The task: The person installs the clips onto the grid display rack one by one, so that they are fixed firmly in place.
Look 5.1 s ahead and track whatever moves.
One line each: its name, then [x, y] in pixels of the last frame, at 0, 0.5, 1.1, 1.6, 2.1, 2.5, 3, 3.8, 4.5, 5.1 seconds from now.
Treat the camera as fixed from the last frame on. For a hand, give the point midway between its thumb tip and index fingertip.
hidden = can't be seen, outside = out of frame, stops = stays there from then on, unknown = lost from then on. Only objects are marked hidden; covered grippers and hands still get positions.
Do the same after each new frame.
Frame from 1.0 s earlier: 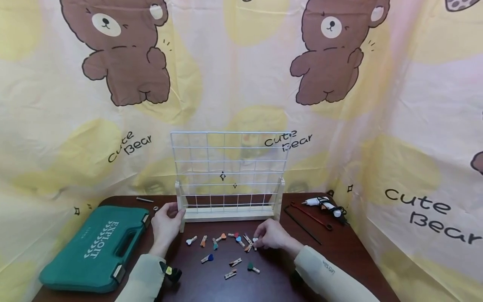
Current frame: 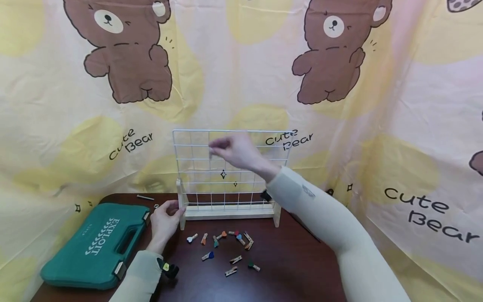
pale gray heart clip: [211, 154] [179, 127] stops
purple heart clip: [248, 237] [248, 237] [248, 237] [248, 237] [247, 232] [245, 218] [210, 157] [187, 128] stops
right hand: [212, 151] [180, 123] [198, 129] [242, 207] [250, 232] [246, 223] [211, 155] [188, 125] [240, 199] [243, 233]

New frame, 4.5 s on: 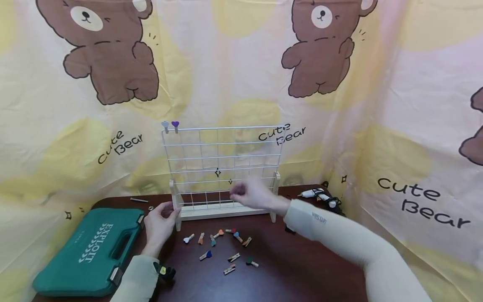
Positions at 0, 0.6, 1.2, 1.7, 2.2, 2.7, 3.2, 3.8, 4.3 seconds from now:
light blue heart clip: [237, 236] [237, 234] [231, 200] [194, 129] [186, 125] stops
orange heart clip: [247, 242] [247, 242] [247, 242] [247, 242] [247, 242] [247, 242] [247, 242] [246, 238] [219, 173]
right hand: [234, 197] [239, 232] [231, 202] [196, 128] [187, 123] [203, 137] [246, 229] [247, 238] [222, 174]

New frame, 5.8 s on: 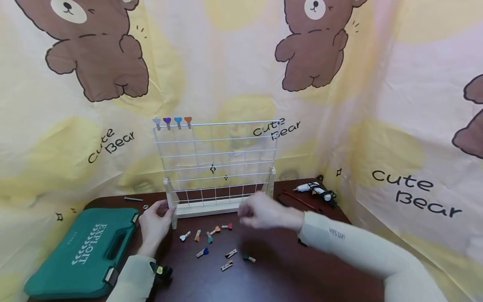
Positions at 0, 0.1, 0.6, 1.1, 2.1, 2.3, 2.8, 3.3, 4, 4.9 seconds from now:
dark green heart clip: [248, 258] [248, 258] [244, 243] [218, 154] [197, 121] stops
orange heart clip: [231, 253] [231, 253] [231, 253] [231, 253] [231, 253] [231, 253] [230, 254] [227, 244] [223, 188] [208, 120]
right hand: [244, 220] [249, 238] [247, 241] [220, 155] [209, 132] [220, 169] [233, 252] [231, 244] [226, 190] [209, 118]

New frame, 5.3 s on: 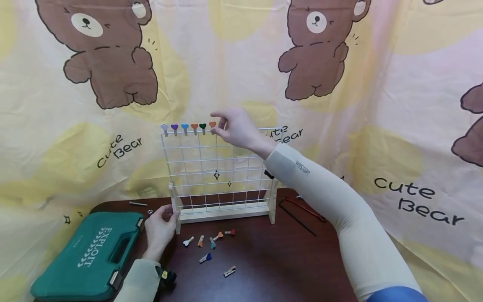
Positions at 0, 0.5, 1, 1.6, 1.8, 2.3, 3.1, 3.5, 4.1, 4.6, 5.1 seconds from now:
red heart clip: [230, 232] [230, 232] [230, 232] [229, 229] [236, 214] [232, 165] [221, 128] stops
right hand: [215, 124] [230, 176] [233, 222] [236, 230] [240, 215] [235, 163] [222, 126] [227, 123] [228, 203] [232, 268] [234, 264]

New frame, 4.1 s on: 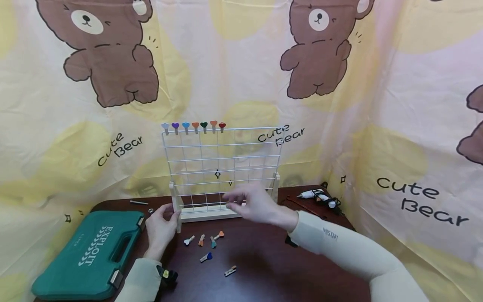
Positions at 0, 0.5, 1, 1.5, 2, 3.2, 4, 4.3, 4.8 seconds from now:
salmon heart clip: [230, 271] [229, 272] [230, 263] [237, 226] [241, 174] [233, 127] stops
right hand: [229, 203] [233, 268] [235, 264] [241, 226] [241, 173] [233, 128] [223, 226] [222, 235] [227, 232]

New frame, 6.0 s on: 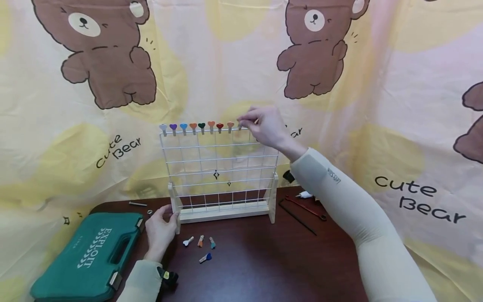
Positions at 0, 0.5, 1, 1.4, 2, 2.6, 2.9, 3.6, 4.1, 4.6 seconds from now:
teal heart clip: [212, 243] [212, 243] [212, 243] [211, 242] [222, 228] [252, 136] [248, 125] stops
dark blue heart clip: [205, 258] [205, 258] [205, 258] [205, 258] [205, 258] [205, 258] [205, 258] [205, 258] [204, 258] [211, 249]
right hand: [243, 123] [247, 121] [222, 209] [216, 244] [227, 228] [253, 133] [252, 121] [234, 180] [210, 255] [217, 250]

